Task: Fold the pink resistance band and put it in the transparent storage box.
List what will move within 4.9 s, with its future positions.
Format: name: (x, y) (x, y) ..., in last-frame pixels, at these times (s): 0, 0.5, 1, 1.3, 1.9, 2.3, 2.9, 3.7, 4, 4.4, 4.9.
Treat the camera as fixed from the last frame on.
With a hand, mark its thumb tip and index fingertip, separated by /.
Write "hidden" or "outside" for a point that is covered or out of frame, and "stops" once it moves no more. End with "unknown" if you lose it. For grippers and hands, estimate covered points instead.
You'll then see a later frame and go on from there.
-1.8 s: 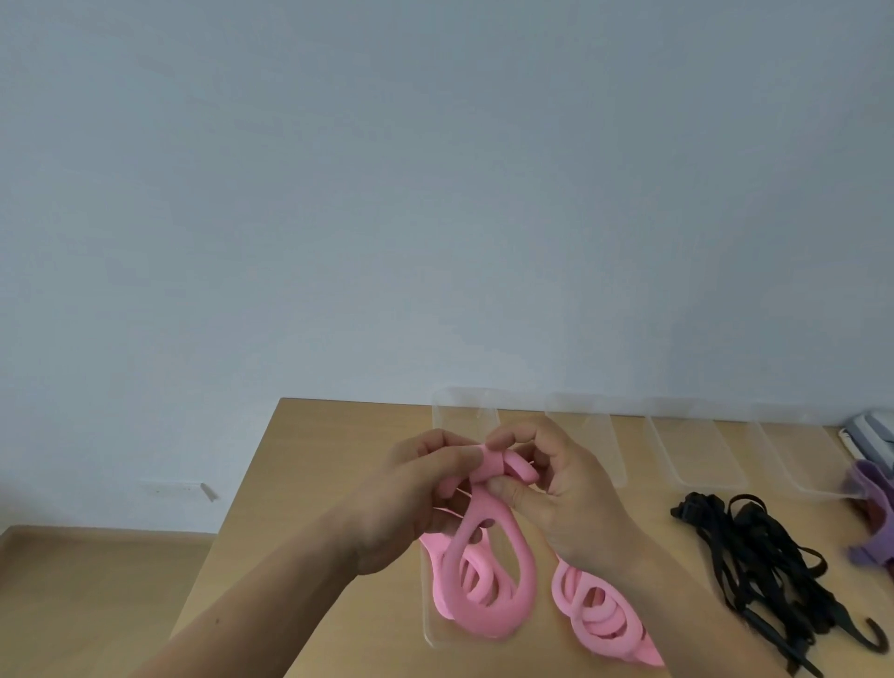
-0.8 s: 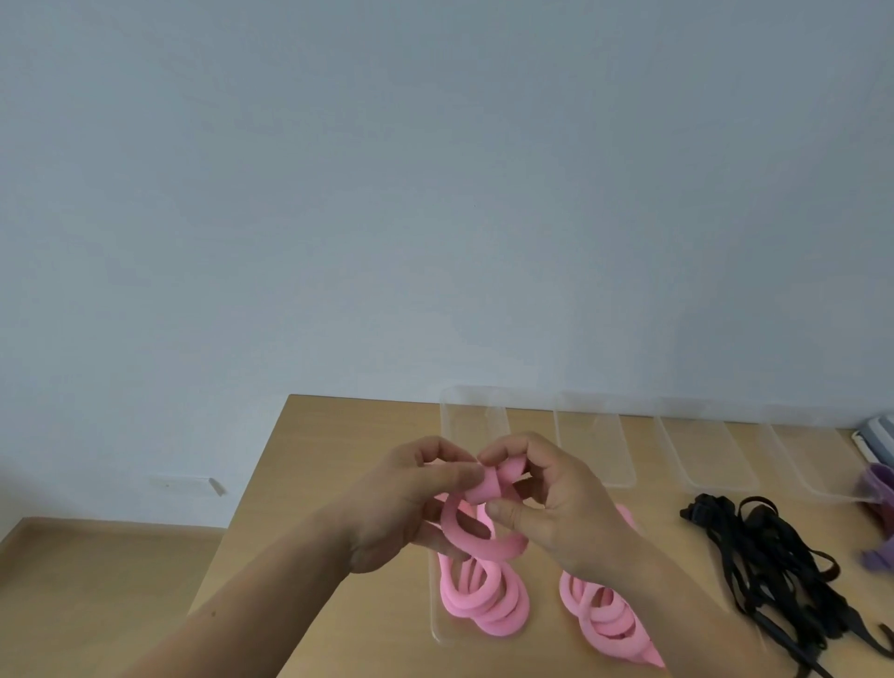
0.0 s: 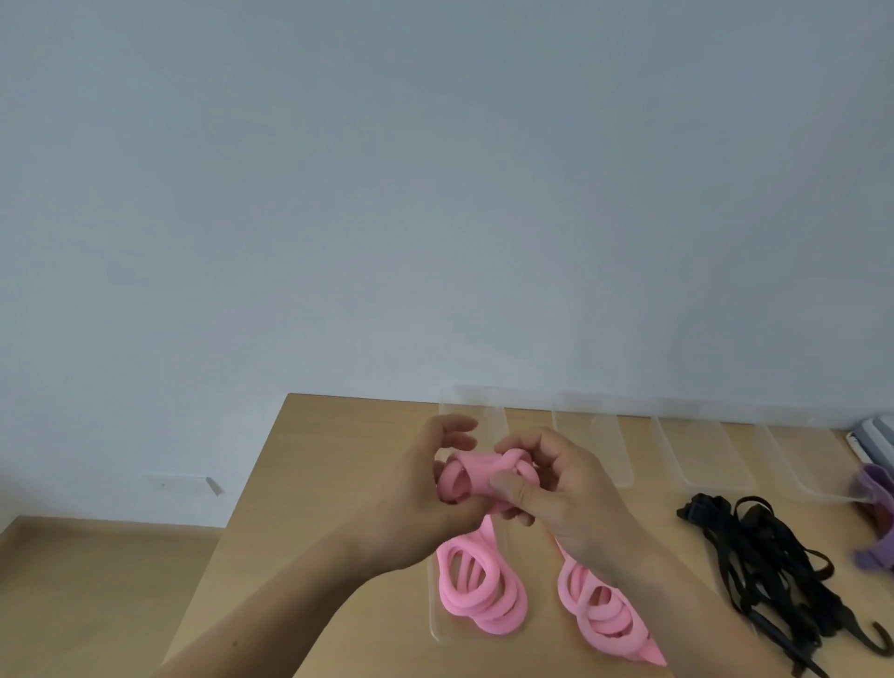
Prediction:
pink resistance band: (485, 474) (486, 465) (472, 466) (448, 470) (424, 468) (473, 470) (465, 417) (461, 418) (464, 422) (465, 412) (472, 415)
left hand: (498, 505)/(479, 433) (468, 466)/(472, 447) (435, 445)/(440, 442) (445, 450)/(462, 458) (420, 454)/(424, 454) (469, 446)/(475, 467) (450, 423)/(440, 402) (445, 424)/(443, 394) (448, 424)/(440, 396) (434, 431)/(430, 413) (429, 513)/(438, 484)
right hand: (491, 478)/(496, 456) (492, 473)/(503, 448) (478, 467)/(488, 447) (454, 460)/(454, 446) (438, 464)/(432, 446) (474, 487)/(478, 449) (481, 423)/(484, 414) (468, 424)/(477, 418) (483, 433)/(479, 420) (474, 409)/(473, 398) (482, 553)/(487, 557)

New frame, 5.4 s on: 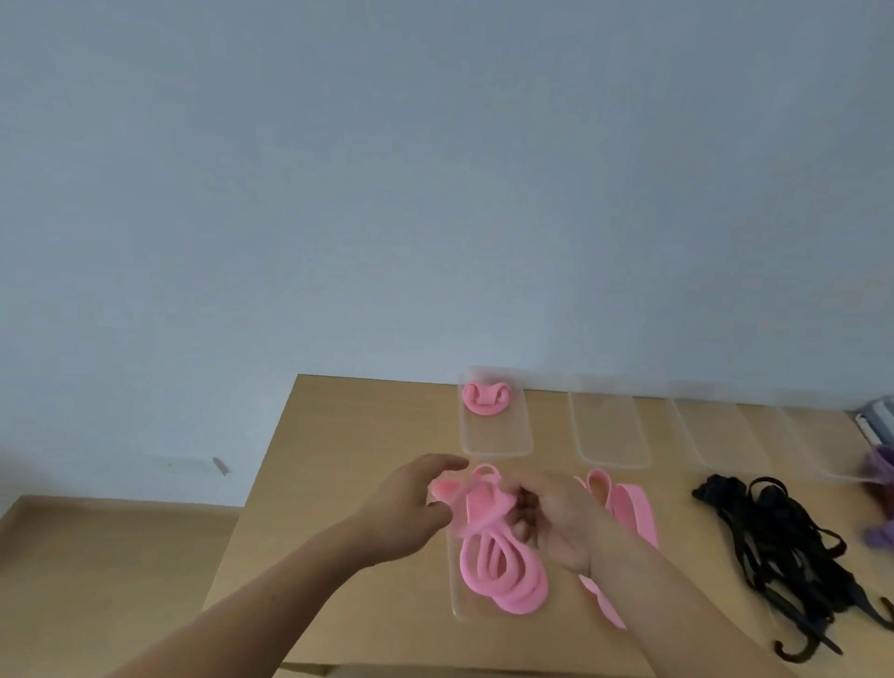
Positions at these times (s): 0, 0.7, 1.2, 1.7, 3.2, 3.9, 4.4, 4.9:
pink resistance band: (475, 507) (522, 488) (565, 495) (542, 475) (520, 439) (526, 419) (498, 437) (514, 426)
left hand: (441, 506)/(471, 461) (512, 403)/(529, 393) (544, 350)/(557, 405) (568, 382)/(563, 386) (519, 381)/(523, 377) (517, 354)/(507, 372) (506, 382)/(511, 343) (517, 385)/(506, 381)
right hand: (497, 492)/(502, 496) (573, 348)/(543, 396) (559, 365)/(562, 357) (591, 357)/(566, 381) (532, 388)/(538, 382) (538, 369)/(532, 368) (527, 360)/(521, 366) (521, 374)/(519, 365)

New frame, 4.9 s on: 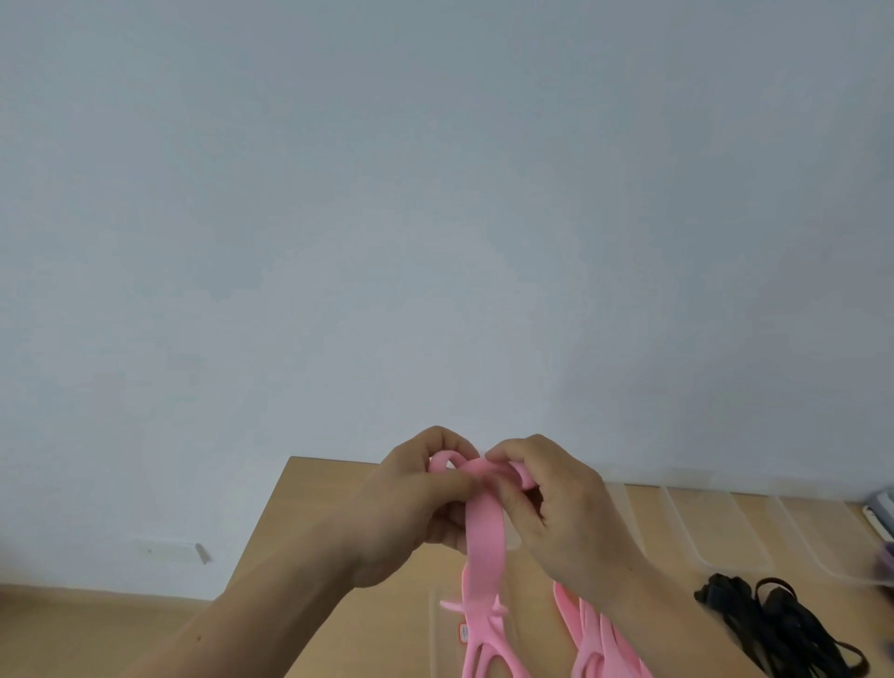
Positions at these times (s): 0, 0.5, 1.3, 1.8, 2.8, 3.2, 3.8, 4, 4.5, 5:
pink resistance band: (483, 523) (476, 535) (479, 520) (480, 515) (502, 550) (499, 530) (502, 527) (503, 538) (496, 504) (495, 504)
left hand: (482, 481)/(476, 476) (481, 482)/(476, 472) (485, 488)/(472, 477) (487, 486)/(480, 467) (499, 476)/(489, 481) (504, 506)/(498, 479) (501, 517)/(491, 487) (507, 483)/(491, 488) (501, 509)/(489, 451) (502, 512)/(494, 488)
right hand: (487, 471)/(486, 462) (485, 488)/(487, 477) (485, 477)/(486, 457) (495, 475)/(491, 468) (497, 494)/(504, 470) (513, 479)/(511, 488) (505, 484)/(506, 462) (502, 495)/(504, 464) (509, 473)/(510, 451) (500, 486)/(504, 464)

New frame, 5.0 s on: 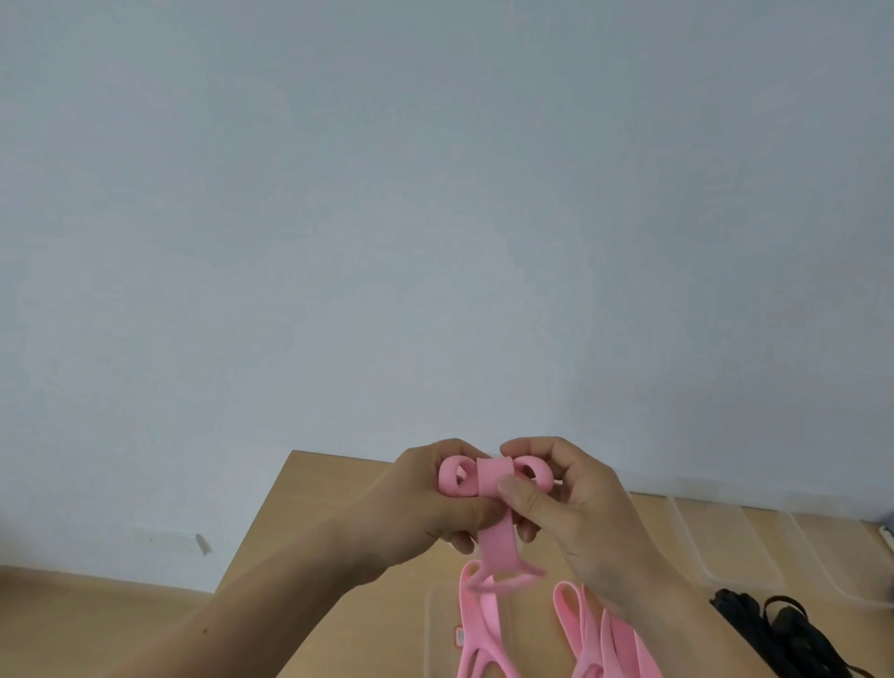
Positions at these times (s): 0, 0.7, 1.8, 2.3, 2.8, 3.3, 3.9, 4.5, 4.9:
pink resistance band: (494, 503) (504, 530) (473, 523) (479, 506) (471, 505) (441, 483) (419, 476) (477, 515) (490, 522)
left hand: (501, 511)/(495, 487) (509, 502)/(507, 478) (483, 511)/(478, 501) (488, 530)/(478, 474) (468, 479)/(483, 506) (428, 484)/(440, 470) (397, 467)/(412, 460) (478, 505)/(482, 503) (479, 502)/(483, 511)
right hand: (500, 484)/(505, 462) (529, 485)/(523, 460) (473, 539)/(479, 480) (480, 503)/(478, 488) (474, 517)/(467, 471) (478, 486)/(461, 468) (442, 473)/(442, 471) (457, 520)/(457, 491) (480, 523)/(482, 513)

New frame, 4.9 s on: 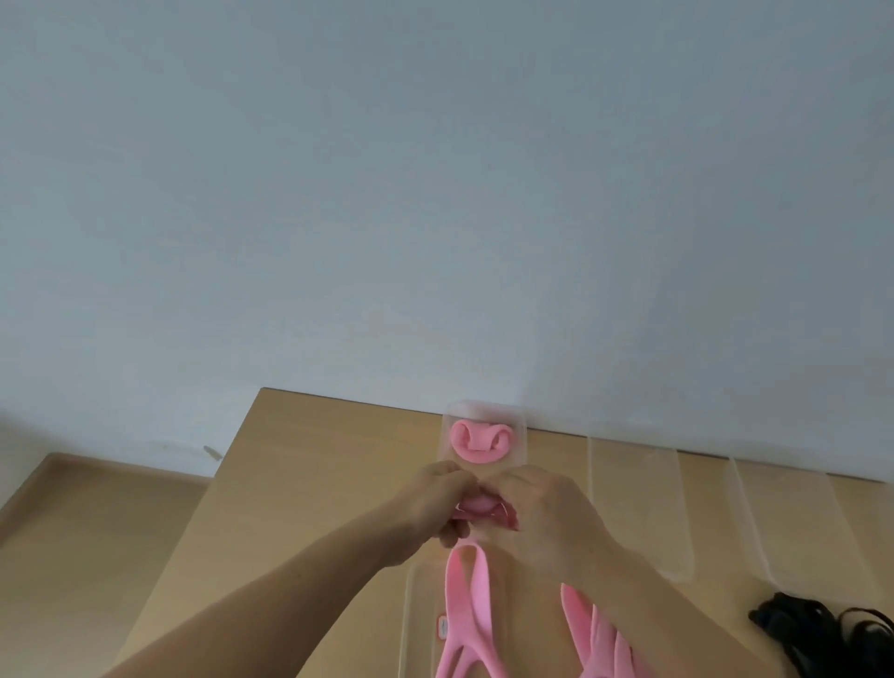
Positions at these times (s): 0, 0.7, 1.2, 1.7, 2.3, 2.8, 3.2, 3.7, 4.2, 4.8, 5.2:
pink resistance band: (485, 510) (467, 470) (464, 474) (469, 470) (478, 470) (482, 468) (482, 468) (482, 468) hidden hidden hidden
pink resistance band: (468, 636) (468, 636) (468, 636) (468, 636) (468, 636) (468, 636) (468, 636) (477, 672) outside outside outside
left hand: (469, 493)/(477, 497) (445, 465)/(439, 486) (442, 468)/(437, 495) (441, 469)/(444, 466) (449, 489)/(461, 453) (434, 535)/(452, 489) (415, 662)/(444, 623) outside/(463, 622) (476, 662)/(520, 590) outside outside
right hand: (468, 522)/(473, 506) (488, 493)/(492, 474) (485, 481)/(486, 471) (480, 489)/(481, 470) (493, 477)/(485, 462) (502, 562)/(499, 559) outside (506, 676)/outside (598, 586)/(605, 652) outside outside

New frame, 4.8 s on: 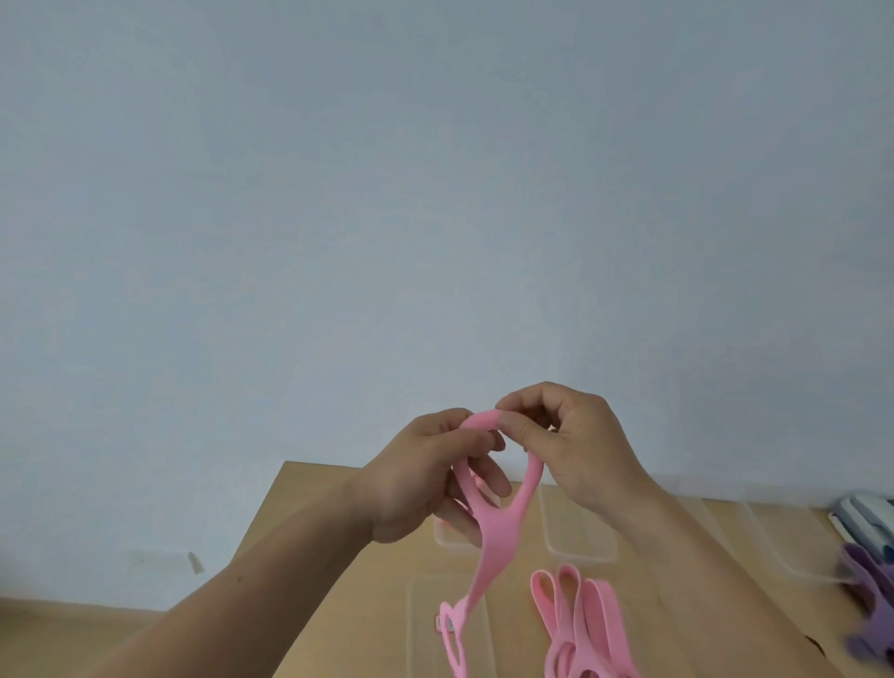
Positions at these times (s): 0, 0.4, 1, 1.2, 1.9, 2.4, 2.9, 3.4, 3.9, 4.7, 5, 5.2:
pink resistance band: (497, 545) (485, 561) (483, 546) (486, 559) (467, 524) (473, 555) (469, 532) (465, 545) (466, 535) (458, 514) (468, 521) (470, 518)
left hand: (493, 444)/(501, 454) (480, 433)/(488, 458) (481, 480)/(480, 495) (474, 466)/(483, 493) (469, 481)/(459, 477) (471, 483)/(462, 476) (471, 480)/(463, 473) (465, 495)/(462, 480) (473, 483)/(460, 474) (457, 481)/(452, 465) (465, 485)/(459, 467) (464, 496)/(463, 475)
right hand: (495, 410)/(496, 416) (489, 443)/(490, 436) (489, 469)/(487, 464) (494, 467)/(486, 471) (478, 475)/(477, 469) (477, 477)/(475, 470) (482, 481)/(476, 472) (479, 479)/(472, 477) (476, 479)/(478, 469) (465, 460)/(469, 460) (468, 472)/(473, 456) (468, 480)/(476, 464)

